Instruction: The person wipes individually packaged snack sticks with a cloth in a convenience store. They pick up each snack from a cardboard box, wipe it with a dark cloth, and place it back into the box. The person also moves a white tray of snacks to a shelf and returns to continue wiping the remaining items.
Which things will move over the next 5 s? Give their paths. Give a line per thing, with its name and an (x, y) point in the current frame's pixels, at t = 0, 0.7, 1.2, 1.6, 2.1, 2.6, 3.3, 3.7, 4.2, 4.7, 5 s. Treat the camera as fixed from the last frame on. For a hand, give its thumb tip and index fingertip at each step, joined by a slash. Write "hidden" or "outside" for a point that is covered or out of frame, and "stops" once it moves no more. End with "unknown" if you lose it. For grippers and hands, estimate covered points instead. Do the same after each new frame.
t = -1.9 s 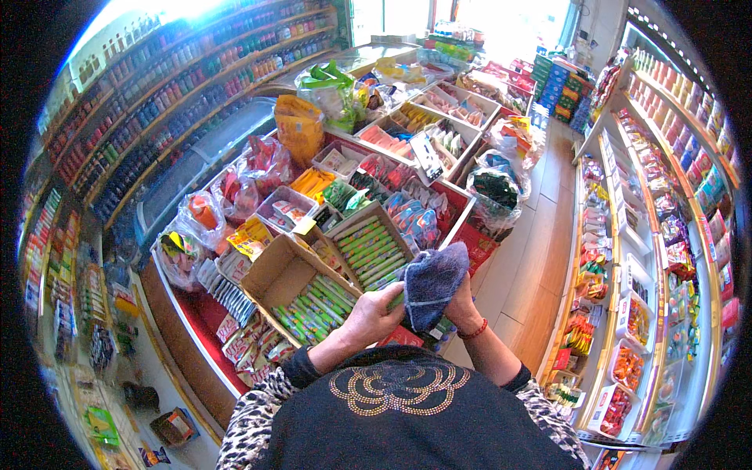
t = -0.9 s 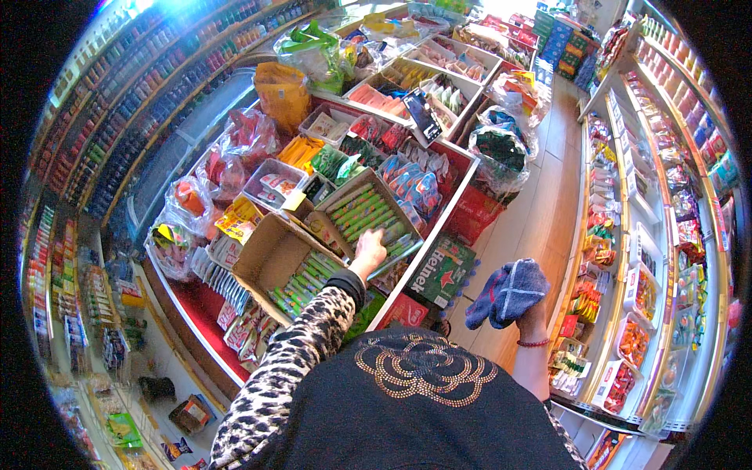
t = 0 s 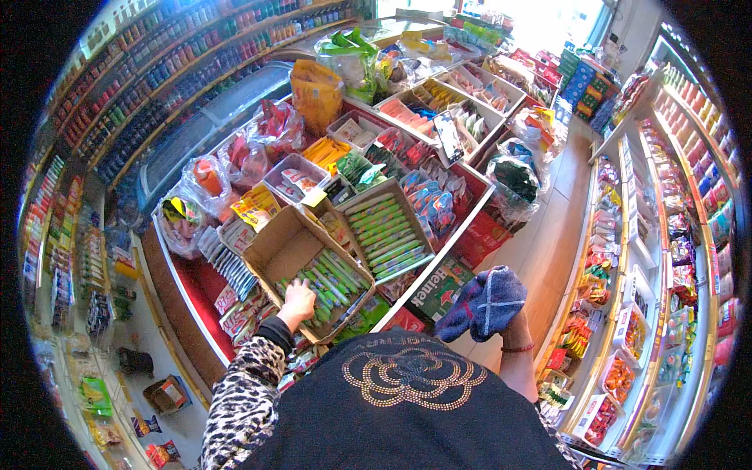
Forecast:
dark blue checked cloth: (485, 303) (453, 282) (431, 285) (438, 306) (449, 277) (495, 294) (493, 301) (474, 298) (478, 307) (469, 294) (403, 273)
green wrapped snack stick: (301, 294) (393, 304) (394, 242) (371, 225) (412, 289) (389, 232) (394, 243) hidden hidden hidden hidden
green wrapped snack stick: hidden hidden hidden hidden hidden hidden hidden hidden (334, 291) (315, 256) (381, 249)
left hand: (306, 309)/(307, 302) (375, 300)/(368, 285) (400, 251)/(410, 247) (343, 200)/(361, 195) (425, 292)/(436, 276) (382, 245)/(385, 232) (385, 245)/(390, 233) (315, 304)/(325, 291) (339, 310)/(353, 300) (327, 256)/(327, 250) (381, 251)/(382, 247)
right hand: (483, 284)/(480, 277) (438, 285)/(431, 269) (420, 276)/(420, 257) (430, 301)/(425, 282) (436, 268)/(441, 247) (492, 270)/(488, 264) (494, 284)/(495, 273) (468, 282)/(467, 274) (468, 290)/(467, 283) (456, 278)/(454, 269) (393, 284)/(388, 256)

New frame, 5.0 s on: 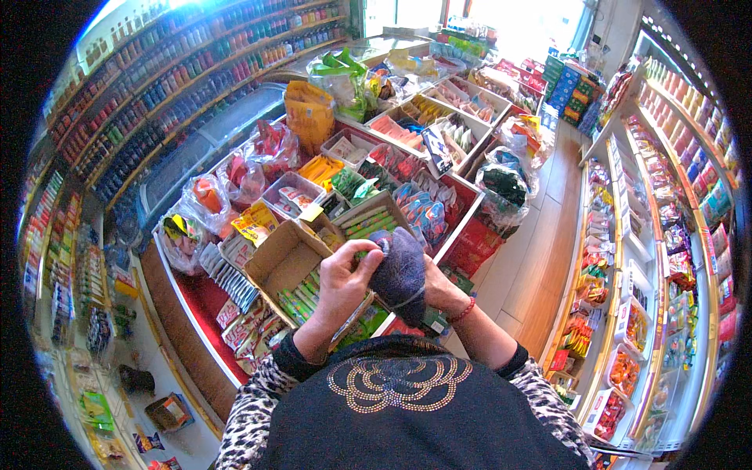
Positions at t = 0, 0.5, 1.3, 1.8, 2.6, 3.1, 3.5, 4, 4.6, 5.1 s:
dark blue checked cloth: (398, 273) (426, 298) (454, 258) (484, 267) (500, 293) (484, 295) (486, 300) (486, 294) (413, 282) (433, 303)
green wrapped snack stick: (376, 250) (373, 252) (426, 278) (434, 260) (378, 243) hidden hidden hidden hidden hidden
green wrapped snack stick: hidden hidden hidden hidden hidden hidden (346, 292) (339, 277) (384, 259) (382, 260)
left hand: (376, 251)/(377, 248) (360, 235)/(368, 221) (430, 292)/(438, 267) (413, 271)/(423, 255) (366, 250)/(371, 242) (341, 302)/(346, 287) (356, 304)/(362, 294) (344, 280)/(344, 270) (396, 265)/(402, 263) (388, 260)/(396, 249)
right hand: (389, 283)/(384, 258) (414, 298)/(412, 273) (453, 237)/(447, 232) (490, 251)/(492, 245) (504, 275)/(507, 271) (487, 274)/(489, 267) (497, 276)/(492, 271) (497, 268)/(484, 261) (403, 298)/(396, 260) (425, 308)/(422, 288)

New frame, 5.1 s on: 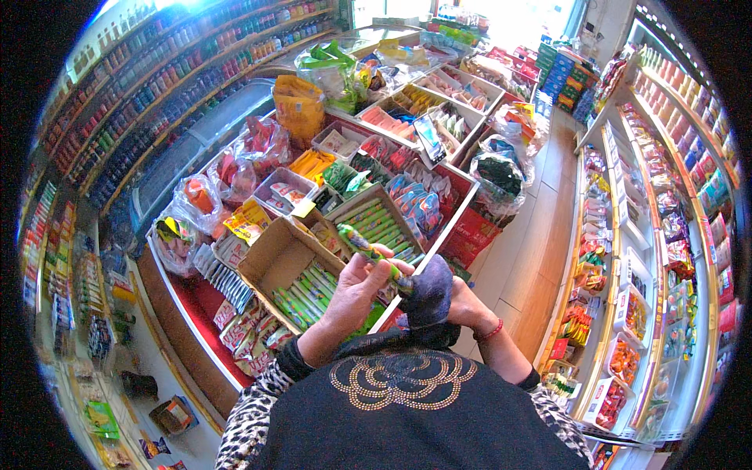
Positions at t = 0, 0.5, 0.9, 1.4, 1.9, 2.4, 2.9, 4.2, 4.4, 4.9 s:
dark blue checked cloth: (429, 300) (436, 264) (492, 282) (504, 296) (489, 286) (485, 295) (479, 286) (458, 303) (461, 276) (436, 274)
green wrapped snack stick: (375, 257) (408, 289) (389, 235) (375, 234) hidden hidden hidden hidden hidden hidden
green wrapped snack stick: hidden hidden hidden hidden hidden (333, 288) (331, 268) (373, 235) (395, 240) (402, 282)
left hand: (380, 258)/(388, 246) (419, 298)/(418, 273) (388, 251)/(387, 241) (373, 243)/(377, 230) (321, 269)/(323, 268) (338, 300)/(349, 287) (327, 275)/(330, 263) (346, 222)/(360, 211) (399, 254)/(401, 236) (416, 284)/(420, 265)
right hand: (420, 305)/(417, 284) (435, 248)/(429, 236) (504, 242)/(497, 247) (509, 274)/(510, 271) (490, 259)/(490, 259) (499, 264)/(492, 265) (486, 260)/(481, 255) (450, 305)/(444, 276) (447, 273)/(450, 251) (425, 262)/(425, 248)

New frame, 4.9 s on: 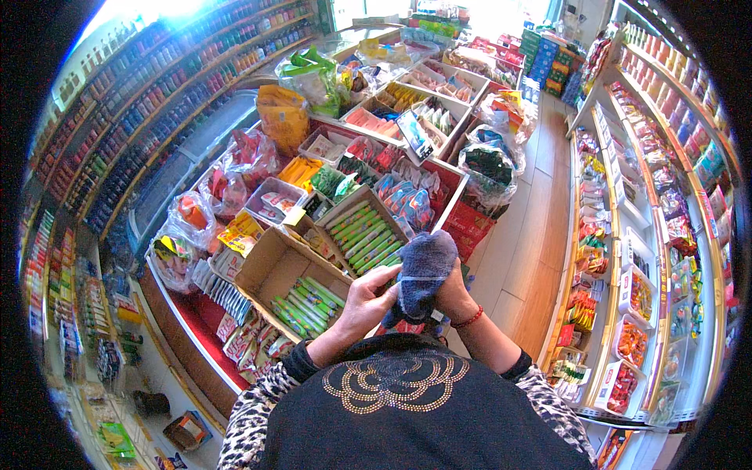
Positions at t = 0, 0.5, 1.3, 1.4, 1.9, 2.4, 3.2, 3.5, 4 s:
dark blue checked cloth: (424, 273) (484, 284) (475, 280) (472, 282) (477, 294) (426, 269) (440, 286) (423, 268) (445, 264)
green wrapped snack stick: (390, 283) (368, 207) hidden hidden hidden hidden hidden hidden hidden
green wrapped snack stick: hidden hidden hidden hidden (327, 299) (355, 279) (326, 253) (394, 270) (408, 282)
left hand: (404, 285)/(407, 265) (368, 213)/(371, 207) (320, 257)/(323, 251) (311, 284)/(314, 279) (331, 308)/(340, 300) (350, 275)/(346, 262) (312, 230)/(327, 218) (421, 290)/(412, 244) (412, 295)/(404, 279)
right hand: (412, 261)/(411, 247) (493, 260)/(489, 255) (472, 261)/(475, 254) (468, 258)/(469, 254) (482, 269)/(479, 263) (418, 259)/(409, 245) (431, 271)/(429, 260) (417, 260)/(414, 242) (450, 238)/(436, 242)

